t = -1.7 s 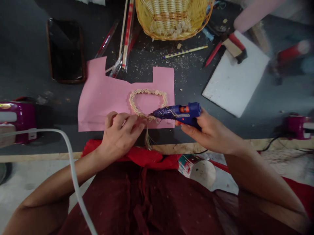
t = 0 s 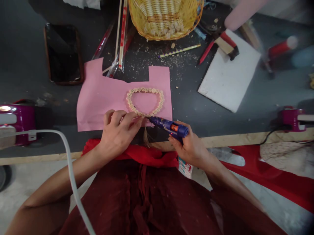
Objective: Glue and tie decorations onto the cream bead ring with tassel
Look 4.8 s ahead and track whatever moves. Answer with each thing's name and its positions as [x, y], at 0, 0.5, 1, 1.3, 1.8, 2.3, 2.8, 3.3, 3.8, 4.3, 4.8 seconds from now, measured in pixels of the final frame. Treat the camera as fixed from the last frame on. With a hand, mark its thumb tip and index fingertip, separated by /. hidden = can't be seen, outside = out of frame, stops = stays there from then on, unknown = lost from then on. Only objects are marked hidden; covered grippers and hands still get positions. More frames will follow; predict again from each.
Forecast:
blue hot glue gun: [172, 128] [174, 126] [203, 109] [208, 101] [208, 106] stops
right hand: [170, 137]/[169, 124] [171, 136]/[172, 122] [198, 119]/[195, 115] [213, 107]/[210, 107] [162, 117]/[157, 111] [157, 112]/[153, 113] [155, 113]/[153, 112] [151, 118]/[148, 113] [150, 117]/[148, 115] [150, 116]/[147, 115] [156, 116]/[151, 111]

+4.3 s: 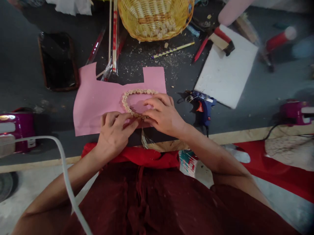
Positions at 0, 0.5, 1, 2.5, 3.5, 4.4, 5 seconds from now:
left hand: [127, 126]/[139, 121] [128, 125]/[141, 120] [131, 125]/[141, 121] [136, 116]/[138, 116] [136, 117]/[131, 90] [142, 118]/[130, 83] [143, 119]/[129, 83]
right hand: [146, 117]/[144, 116] [153, 117]/[148, 112] [150, 115]/[147, 115] [148, 116]/[146, 115] [167, 115]/[163, 104] [150, 114]/[156, 92] [150, 114]/[156, 92]

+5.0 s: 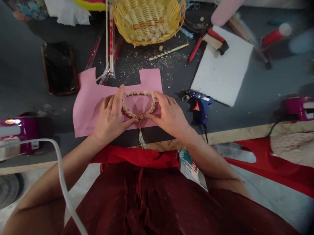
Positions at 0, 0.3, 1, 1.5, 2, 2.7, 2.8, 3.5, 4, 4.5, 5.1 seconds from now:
left hand: [140, 119]/[125, 85] [140, 118]/[126, 86] [139, 119]/[127, 88] [127, 125]/[136, 116] [125, 125]/[139, 119] [125, 124]/[139, 118] [125, 124]/[140, 119] [126, 124]/[139, 118] [127, 123]/[136, 120] [129, 123]/[142, 118] [127, 124]/[143, 119]
right hand: [147, 114]/[152, 93] [145, 113]/[151, 90] [146, 115]/[150, 93] [149, 114]/[151, 97] [155, 122]/[143, 118] [154, 123]/[142, 119] [154, 123]/[142, 119] [152, 123]/[142, 118] [165, 117]/[152, 108] [158, 123]/[147, 118] [159, 122]/[146, 117]

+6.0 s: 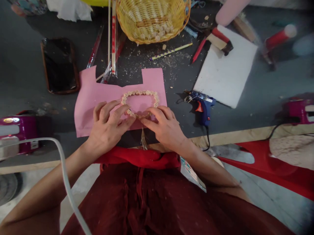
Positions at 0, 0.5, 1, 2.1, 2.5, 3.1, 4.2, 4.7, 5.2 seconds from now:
left hand: [123, 122]/[136, 118] [124, 122]/[136, 119] [123, 122]/[132, 121] [124, 121]/[132, 119] [123, 123]/[135, 119] [123, 123]/[135, 119] [125, 122]/[137, 118] [133, 128]/[143, 124] [131, 128]/[142, 125]
right hand: [152, 124]/[140, 119] [153, 122]/[140, 119] [142, 120]/[141, 116] [140, 120]/[138, 111] [150, 119]/[147, 115] [146, 118]/[144, 117] [147, 140]/[150, 141] [146, 144]/[154, 142] [156, 145]/[143, 143]

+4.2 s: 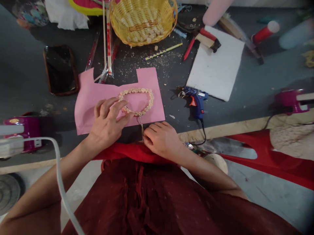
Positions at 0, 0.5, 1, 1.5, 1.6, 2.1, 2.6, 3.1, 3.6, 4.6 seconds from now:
cream bead ring with tassel: [136, 102] [136, 102] [136, 103] [137, 103] [137, 103] [137, 102] [136, 101] [136, 102] [136, 103] [136, 93]
left hand: [122, 119]/[134, 114] [129, 123]/[139, 120] [128, 124]/[139, 121] [127, 119]/[140, 117] [128, 120]/[139, 117] [129, 119]/[138, 117] [129, 120]/[137, 118] [130, 120]/[137, 118] [129, 121]/[140, 118] [120, 121]/[126, 110]
right hand: [144, 135]/[147, 136] [143, 138]/[151, 137] [153, 139]/[140, 138] [152, 141]/[148, 141] [153, 142]/[147, 142] [155, 116]/[148, 112] [146, 112]/[144, 114] [149, 111]/[142, 108] [160, 107]/[150, 104] [162, 112]/[153, 106]

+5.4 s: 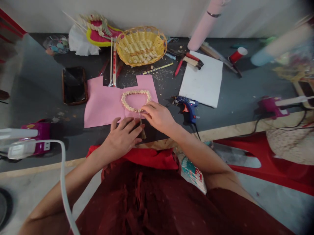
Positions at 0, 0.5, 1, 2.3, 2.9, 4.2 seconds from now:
left hand: [140, 137]/[144, 126] [116, 128]/[133, 117] [119, 117]/[142, 106] [120, 113]/[123, 110] [120, 113]/[123, 110] [125, 114]/[135, 110]
right hand: [144, 113]/[141, 111] [145, 106]/[144, 109] [141, 105]/[143, 107] unknown

